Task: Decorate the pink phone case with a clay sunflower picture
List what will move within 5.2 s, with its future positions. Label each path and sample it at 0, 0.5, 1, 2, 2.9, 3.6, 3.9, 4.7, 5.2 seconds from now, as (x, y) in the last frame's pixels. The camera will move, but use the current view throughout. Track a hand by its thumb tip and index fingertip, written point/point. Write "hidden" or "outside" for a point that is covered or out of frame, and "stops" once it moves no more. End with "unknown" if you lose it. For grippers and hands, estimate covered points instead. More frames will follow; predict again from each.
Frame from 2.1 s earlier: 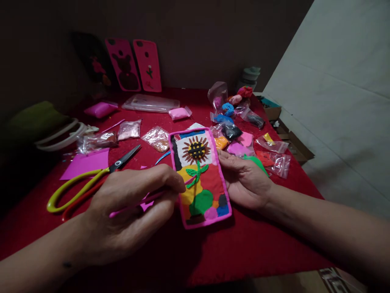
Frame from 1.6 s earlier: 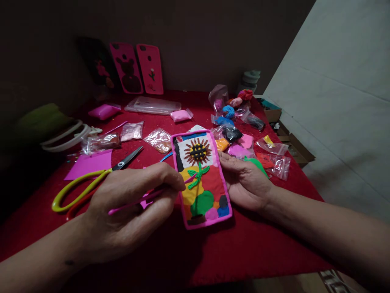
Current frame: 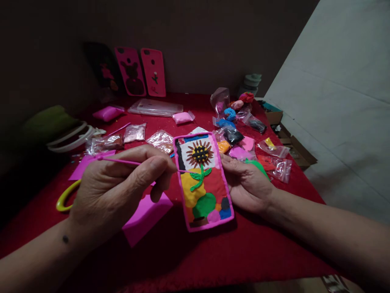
pink phone case with clay sunflower: (204, 181) (203, 182) (203, 179) (199, 178) (195, 183) (195, 186) (195, 185) (190, 182) (191, 183)
thin pink sculpting tool: (141, 164) (143, 164) (148, 169) (159, 151) (158, 151) (158, 152) (157, 152) (153, 153) (154, 152)
left hand: (166, 157)/(174, 183) (166, 156)/(170, 183) (160, 143)/(163, 158) (177, 153)/(176, 162) (180, 152)/(173, 162) (182, 155)/(174, 164) (181, 155)/(174, 165) (173, 151)/(169, 164) (176, 153)/(169, 163)
right hand: (214, 159)/(208, 152) (213, 159)/(203, 152) (214, 157)/(205, 151) (214, 160)/(205, 150) (214, 162)/(205, 149) (214, 160)/(205, 150) (212, 161)/(204, 149) (209, 162)/(199, 151) (214, 170)/(202, 154)

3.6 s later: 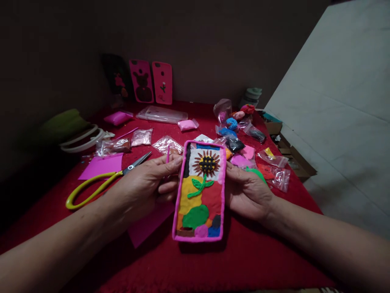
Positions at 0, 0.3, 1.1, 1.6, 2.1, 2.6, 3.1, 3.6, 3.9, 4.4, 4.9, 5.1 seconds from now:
pink phone case with clay sunflower: (201, 189) (201, 188) (199, 183) (201, 181) (205, 186) (205, 188) (202, 190) stops
thin pink sculpting tool: (168, 156) (167, 156) (162, 157) (163, 156) (166, 162) (167, 158) (167, 156) (150, 158) (153, 158) (161, 166) (167, 172) (168, 172)
bag of green clay: (257, 175) (257, 175) (257, 175) (257, 175) (257, 175) (257, 175) (257, 175) (257, 175) (257, 175) (262, 176) (256, 183) (256, 185)
left hand: (189, 160)/(182, 168) (188, 160)/(181, 169) (180, 156)/(176, 167) (183, 158)/(176, 167) (179, 161)/(185, 168) (181, 157)/(187, 164) (181, 156)/(188, 161) (160, 141)/(178, 141) (154, 132)/(175, 148) (178, 152)/(178, 162) (182, 164)/(180, 156) (177, 161)/(173, 140)
right hand: (218, 166)/(210, 157) (216, 166)/(209, 155) (213, 167)/(204, 157) (219, 175)/(207, 160) (218, 174)/(213, 166) (223, 166)/(216, 162) (224, 163)/(216, 157) (278, 143)/(274, 126) (255, 169)/(255, 152) (256, 178)/(259, 150) (248, 189)/(249, 165) (247, 190)/(251, 177)

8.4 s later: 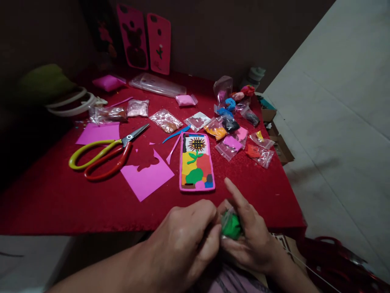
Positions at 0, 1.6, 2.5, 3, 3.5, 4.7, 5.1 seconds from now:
bag of green clay: (230, 225) (230, 209) (231, 211) (230, 213) (232, 215) (230, 211) (229, 208)
small piece of green clay: hidden hidden hidden hidden hidden (219, 211) (211, 198)
left hand: (217, 228)/(210, 245) (217, 209)/(227, 208) (220, 208)/(225, 215) (217, 213)/(217, 222) (216, 216)/(220, 218) (218, 211)/(226, 221) (216, 199)/(219, 209)
right hand: (219, 229)/(229, 178) (215, 218)/(225, 183) (219, 216)/(228, 179) (225, 218)/(234, 185) (227, 217)/(239, 186) (227, 213)/(220, 192) (222, 210)/(222, 190)

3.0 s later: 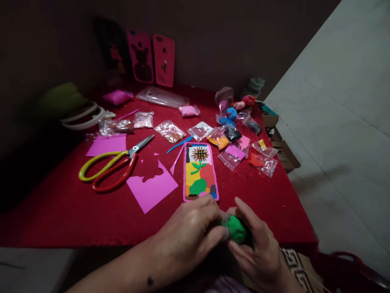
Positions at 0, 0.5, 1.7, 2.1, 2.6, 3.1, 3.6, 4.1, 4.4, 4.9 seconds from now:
bag of green clay: (235, 228) (237, 231) (235, 225) (234, 222) (268, 188) (272, 182) (265, 185) (264, 185) (265, 181) (265, 181)
small piece of green clay: hidden hidden (224, 225) (215, 211) (231, 233) (235, 233) (233, 230) (229, 223) (230, 226) (227, 220)
left hand: (222, 226)/(222, 236) (220, 230)/(225, 232) (223, 224)/(231, 236) (221, 213)/(224, 223) (237, 237)/(238, 231) (236, 236)/(243, 243) (240, 233)/(239, 231) (235, 223)/(235, 218) (235, 225)/(230, 209) (231, 216)/(235, 205)
right hand: (230, 232)/(238, 199) (232, 231)/(243, 199) (231, 226)/(225, 205) (226, 223)/(226, 202) (257, 187)/(263, 173) (260, 172)/(270, 162) (263, 170)/(265, 168) (267, 167)/(271, 158) (248, 233)/(240, 201) (228, 235)/(227, 204)

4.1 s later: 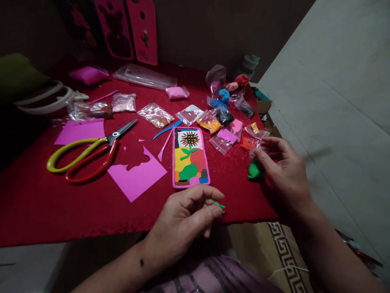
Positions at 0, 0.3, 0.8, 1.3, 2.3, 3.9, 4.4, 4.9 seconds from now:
small piece of green clay: (219, 206) (220, 208) (217, 203) (216, 198) (239, 188) (219, 143) (212, 143) (213, 146)
left hand: (225, 205)/(225, 200) (225, 207)/(220, 192) (221, 199)/(226, 188) (220, 195)/(228, 197) (224, 205)/(228, 201) (202, 121)/(197, 130) (214, 149)/(212, 138) (209, 146)/(211, 151)
right hand: (259, 149)/(263, 140) (238, 214)/(230, 183) (218, 217)/(215, 187) (230, 210)/(234, 185) (236, 188)/(232, 186) (217, 137)/(216, 140) (210, 135)/(212, 134) (214, 136)/(211, 138)

